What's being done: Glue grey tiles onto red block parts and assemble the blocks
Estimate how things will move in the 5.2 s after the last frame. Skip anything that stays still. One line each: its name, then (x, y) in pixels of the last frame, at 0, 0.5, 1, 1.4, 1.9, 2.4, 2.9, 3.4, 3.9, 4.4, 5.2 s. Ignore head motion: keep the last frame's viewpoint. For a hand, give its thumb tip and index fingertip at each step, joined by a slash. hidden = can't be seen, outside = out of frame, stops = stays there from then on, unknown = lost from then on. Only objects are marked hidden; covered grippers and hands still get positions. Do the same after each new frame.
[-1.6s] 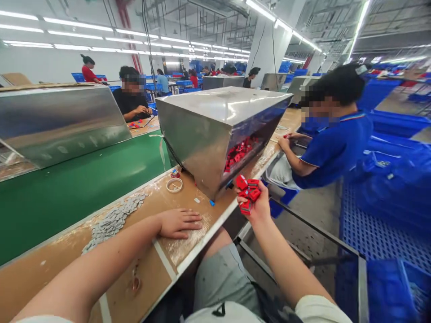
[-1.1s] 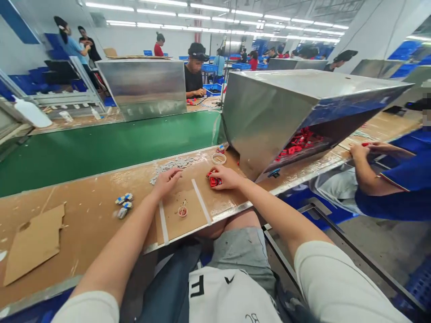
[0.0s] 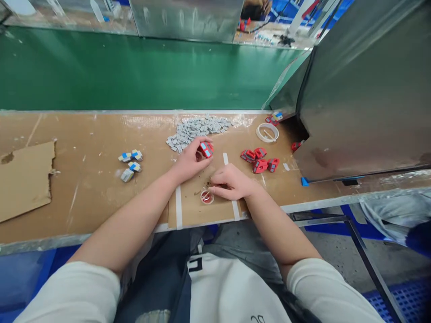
red block with blue windows: (205, 150) (208, 153) (211, 156) (210, 157) (210, 156) (205, 147) (203, 147) (199, 144) (200, 146) stops
thin glue applicator stick: (207, 194) (213, 195) (225, 156) (223, 155) (225, 155) (207, 193) stops
small grey tile: hidden hidden hidden hidden hidden hidden hidden (218, 129) (207, 141) stops
left hand: (211, 160)/(212, 145) (215, 164)/(214, 148) (216, 167)/(216, 152) (216, 167)/(215, 152) (216, 166)/(214, 152) (213, 157)/(208, 143) (211, 156)/(206, 141) (206, 153)/(203, 139) stops
right hand: (207, 191)/(224, 192) (211, 190)/(230, 189) (233, 150)/(240, 164) (228, 149)/(238, 161) (234, 149)/(242, 163) (209, 169)/(218, 175) (222, 130)/(222, 133) (218, 130)/(215, 134) (208, 141)/(206, 144) (208, 143)/(208, 145) (209, 144)/(206, 146)

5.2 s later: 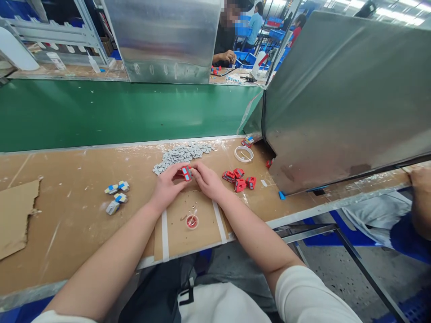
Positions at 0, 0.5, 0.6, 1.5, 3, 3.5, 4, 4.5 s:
right hand: (192, 170)/(190, 172) (191, 175)/(193, 181) (191, 176)/(194, 182) (189, 179)/(194, 183) (188, 179)/(188, 183) (188, 182)/(190, 184) (185, 182)/(188, 182) (184, 183)/(186, 184)

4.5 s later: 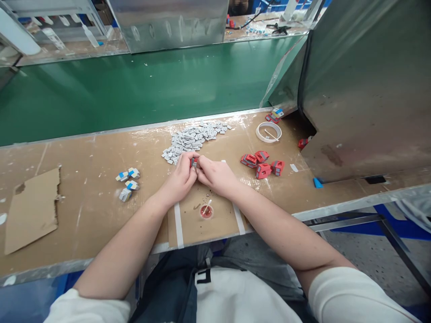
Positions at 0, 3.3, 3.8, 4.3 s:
red block with blue windows: (194, 163) (183, 160) stops
left hand: (193, 168)/(199, 158) (191, 156)/(189, 154) (193, 153)/(191, 153) (185, 155)/(189, 154)
right hand: (195, 169)/(197, 170) outside unknown

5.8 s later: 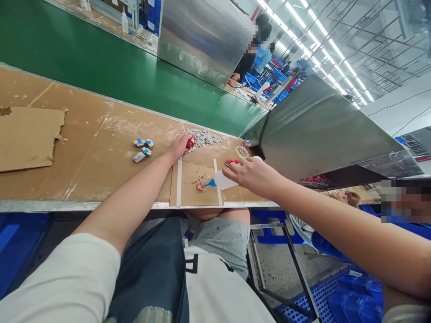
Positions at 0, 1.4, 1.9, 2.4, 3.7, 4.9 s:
red block with blue windows: (191, 143) (190, 143) (196, 141) (200, 146) (194, 156) (201, 149)
white glue bottle with blue nozzle: (224, 180) (231, 189) (257, 127) (248, 129) stops
white, blue and yellow block: (149, 143) (149, 143) (149, 143) (149, 143) (167, 127) (206, 158)
left hand: (192, 137)/(195, 140) (193, 137)/(196, 138) (205, 148)/(201, 141) (209, 153)/(204, 145) (202, 159)/(196, 152) (206, 156)/(204, 146)
right hand: (236, 174)/(231, 173) (231, 197)/(232, 181) (251, 126)/(257, 125) (243, 134)/(251, 130) (166, 133)/(162, 128) (204, 179)/(215, 182)

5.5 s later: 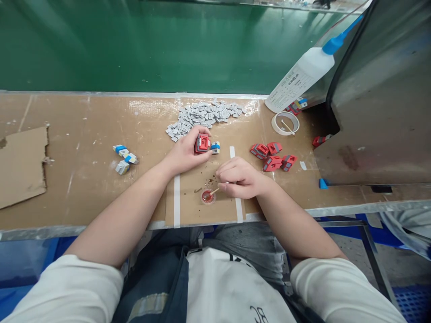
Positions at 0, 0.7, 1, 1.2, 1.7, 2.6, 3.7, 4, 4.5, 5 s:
red block with blue windows: (203, 144) (204, 148) (205, 150) stops
thin glue applicator stick: (214, 191) (222, 153) (220, 147) (217, 146) (217, 149) (215, 193) (222, 146) (222, 148) (218, 152) (219, 148)
left hand: (210, 154)/(209, 139) (209, 160)/(210, 145) (209, 160)/(212, 146) (209, 160)/(212, 147) (209, 160)/(212, 147) (215, 161)/(213, 145) stops
right hand: (214, 186)/(238, 184) (233, 146)/(245, 162) (227, 141)/(240, 156) (224, 143)/(239, 156) (222, 145)/(237, 157) (213, 193)/(237, 188) (229, 140)/(246, 153) (228, 142)/(246, 154) (225, 145)/(241, 158) (227, 142)/(242, 155)

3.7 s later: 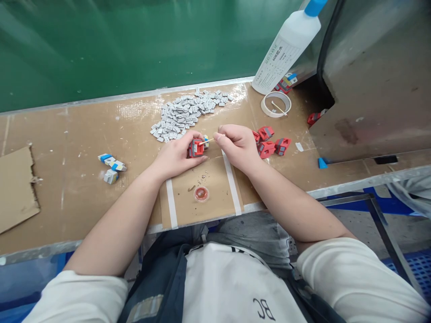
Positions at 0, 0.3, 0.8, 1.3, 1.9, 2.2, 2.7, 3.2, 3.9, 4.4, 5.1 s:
red block with blue windows: (196, 148) (195, 147) (194, 147) (196, 147) (196, 147) (195, 147) (194, 144) (194, 144) (178, 130) (187, 138) (193, 143)
thin glue applicator stick: (207, 141) (208, 143) (204, 147) (204, 143) (204, 145) (204, 146) (203, 147) (208, 139) (204, 191) stops
white, blue and yellow block: (205, 142) (205, 142) (205, 142) (205, 142) (205, 142) (205, 142) (205, 142) (205, 142) (203, 142) (216, 127) (206, 141)
left hand: (206, 159)/(202, 142) (206, 159)/(201, 142) (205, 157)/(201, 142) (206, 158)/(201, 142) (206, 158)/(201, 142) (206, 158)/(201, 141) (205, 156)/(199, 141) (205, 156)/(199, 140) (195, 135)/(183, 123) (199, 145)/(194, 127) (198, 151)/(197, 123)

